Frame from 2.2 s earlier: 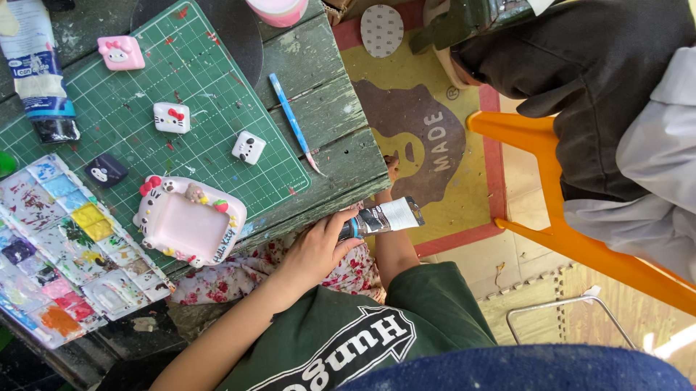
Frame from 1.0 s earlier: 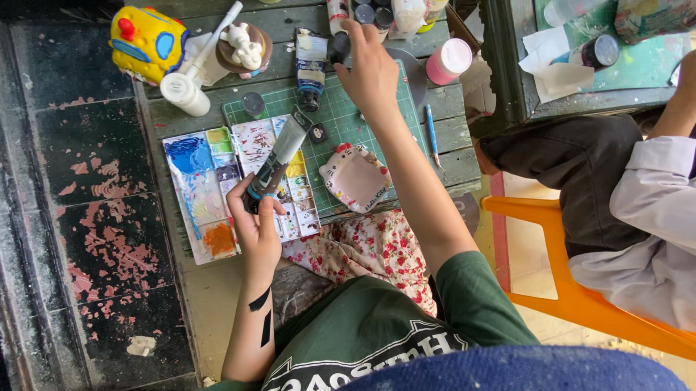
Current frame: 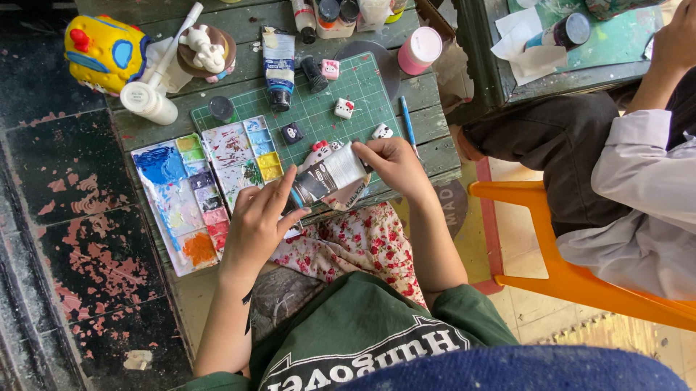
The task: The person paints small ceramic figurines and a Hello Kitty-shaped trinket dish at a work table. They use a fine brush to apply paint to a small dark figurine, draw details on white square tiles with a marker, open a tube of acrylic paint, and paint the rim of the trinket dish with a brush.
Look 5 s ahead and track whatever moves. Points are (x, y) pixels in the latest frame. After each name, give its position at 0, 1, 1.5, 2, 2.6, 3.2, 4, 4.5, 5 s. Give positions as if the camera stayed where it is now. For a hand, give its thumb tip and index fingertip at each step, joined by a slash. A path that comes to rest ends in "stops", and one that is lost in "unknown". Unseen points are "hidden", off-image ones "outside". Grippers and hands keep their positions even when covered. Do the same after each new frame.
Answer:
silver and black acrylic paint tube: (328, 176) (308, 153) (242, 100) (165, 38) stops
red floral cloth: (353, 244) (353, 244) (353, 244) (353, 244) (353, 244) (353, 244) (353, 244) (348, 240) (312, 258)
left hand: (307, 214)/(292, 169) (288, 192)/(267, 141) unknown
right hand: (358, 150)/(362, 160) (351, 131)/(331, 114) (393, 146)/(382, 138) (398, 158)/(402, 159) (353, 195)/(345, 195) (395, 169)/(388, 169) (361, 196)/(358, 191) (296, 256)/(300, 240) (216, 320)/(204, 309)

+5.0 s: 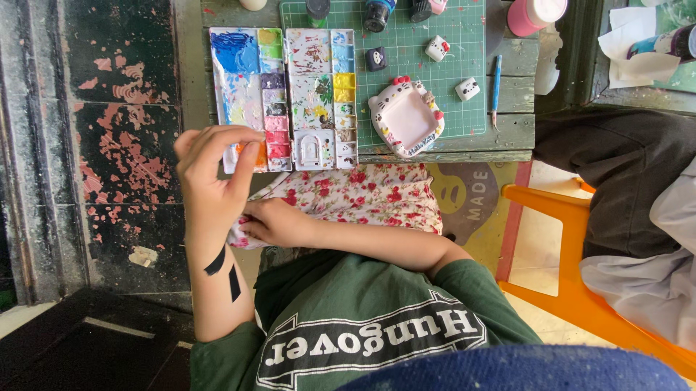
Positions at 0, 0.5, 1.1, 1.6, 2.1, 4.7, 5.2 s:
small black paint bottle: (421, 10) (421, 10) (421, 10) outside outside stops
left hand: (250, 143)/(249, 141) (277, 170)/(275, 164) (347, 93)/(336, 95) (322, 91)/(317, 88) (314, 96)/(307, 95) (257, 71)/(248, 63) (262, 77)/(252, 67)
right hand: (246, 230)/(237, 216) (269, 246)/(273, 235) (473, 109)/(472, 111) outside outside unknown

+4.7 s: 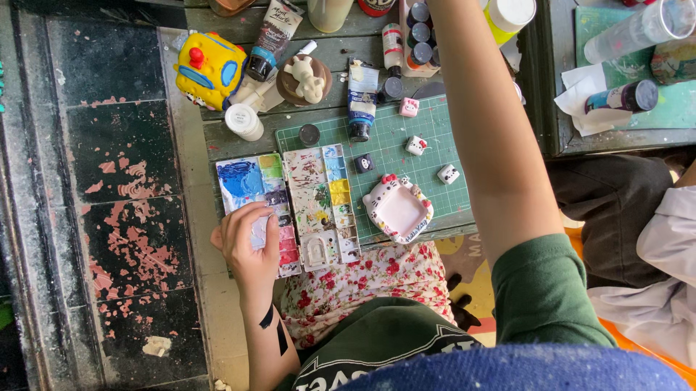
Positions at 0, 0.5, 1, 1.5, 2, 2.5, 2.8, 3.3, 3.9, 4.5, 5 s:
thin fine paintbrush: hidden hidden hidden hidden (380, 98) (407, 223) (413, 251) (415, 258) (480, 201) (457, 195) (449, 195)
left hand: (275, 216)/(267, 212) (280, 220)/(271, 216) (276, 228)/(267, 224) (271, 229)/(262, 225) (256, 242)/(247, 240) (283, 244)/(279, 244) (315, 241)/(311, 241) (323, 243)/(318, 243) (335, 245)/(327, 241) (421, 242)/(381, 200) (424, 243)/(379, 198)

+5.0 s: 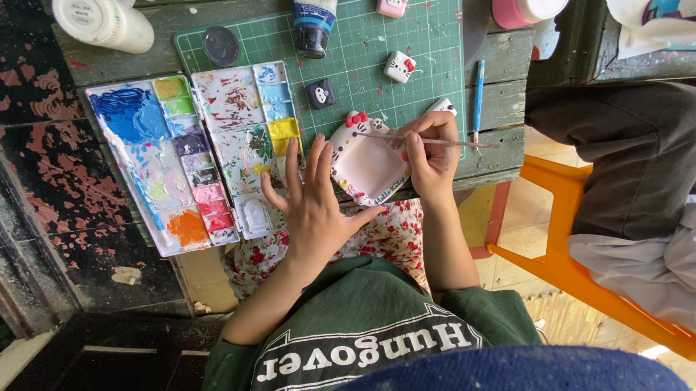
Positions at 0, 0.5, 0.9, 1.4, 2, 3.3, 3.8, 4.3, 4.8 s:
thin fine paintbrush: (426, 140) (427, 142) (428, 143) (428, 145) (448, 140) (411, 181) (412, 178) (448, 183) (278, 201)
left hand: (385, 205)/(323, 146) (384, 205)/(322, 147) (383, 205)/(322, 147) (383, 205)/(322, 147) (388, 207)/(325, 155) (378, 211)/(319, 168) (377, 211)/(318, 170) (378, 222)/(317, 174) (259, 192)/(272, 182)
right hand: (411, 133)/(420, 127) (409, 134)/(418, 130) (412, 134)/(420, 131) (408, 135)/(416, 131) (445, 130)/(449, 128) (393, 172)/(408, 173) (404, 168)/(417, 168) (434, 172)/(447, 172) (305, 197)/(297, 189)

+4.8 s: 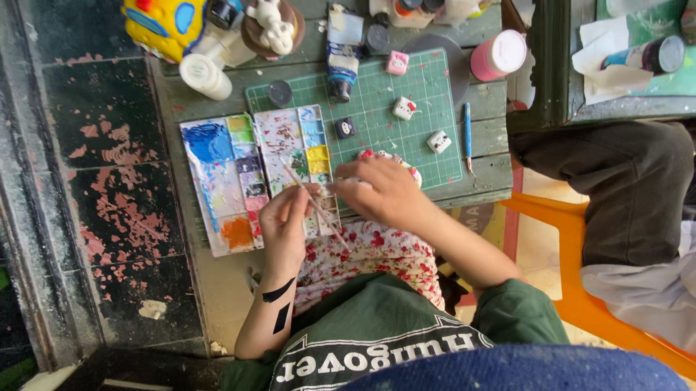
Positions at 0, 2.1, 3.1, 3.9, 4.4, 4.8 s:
thin fine paintbrush: (314, 203) (204, 199) (312, 231) (323, 230) stops
left hand: (300, 194)/(310, 188) (193, 195)/(202, 190) (310, 227)/(316, 224) (322, 226)/(326, 225) stops

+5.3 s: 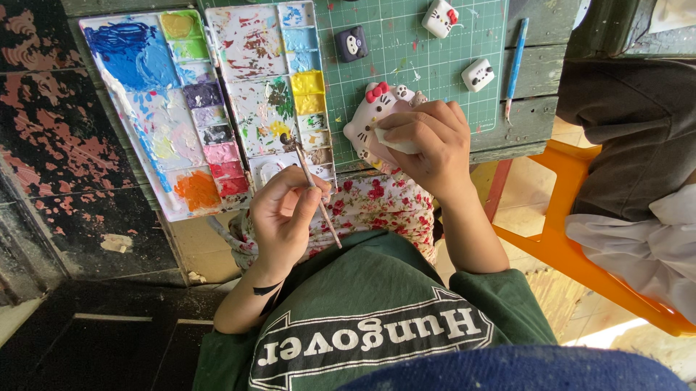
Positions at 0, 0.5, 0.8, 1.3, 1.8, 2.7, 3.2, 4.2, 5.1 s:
white tissue: (396, 140) (421, 150) (416, 147) (429, 145) (421, 151) (397, 139) stops
right hand: (384, 137)/(395, 136) (428, 142)/(420, 131) (410, 138)/(410, 130) (427, 153)/(422, 129) (407, 146)/(414, 138) (385, 139)/(379, 122) (388, 138)/(379, 123) (394, 136)/(384, 120) (387, 136)/(378, 118)

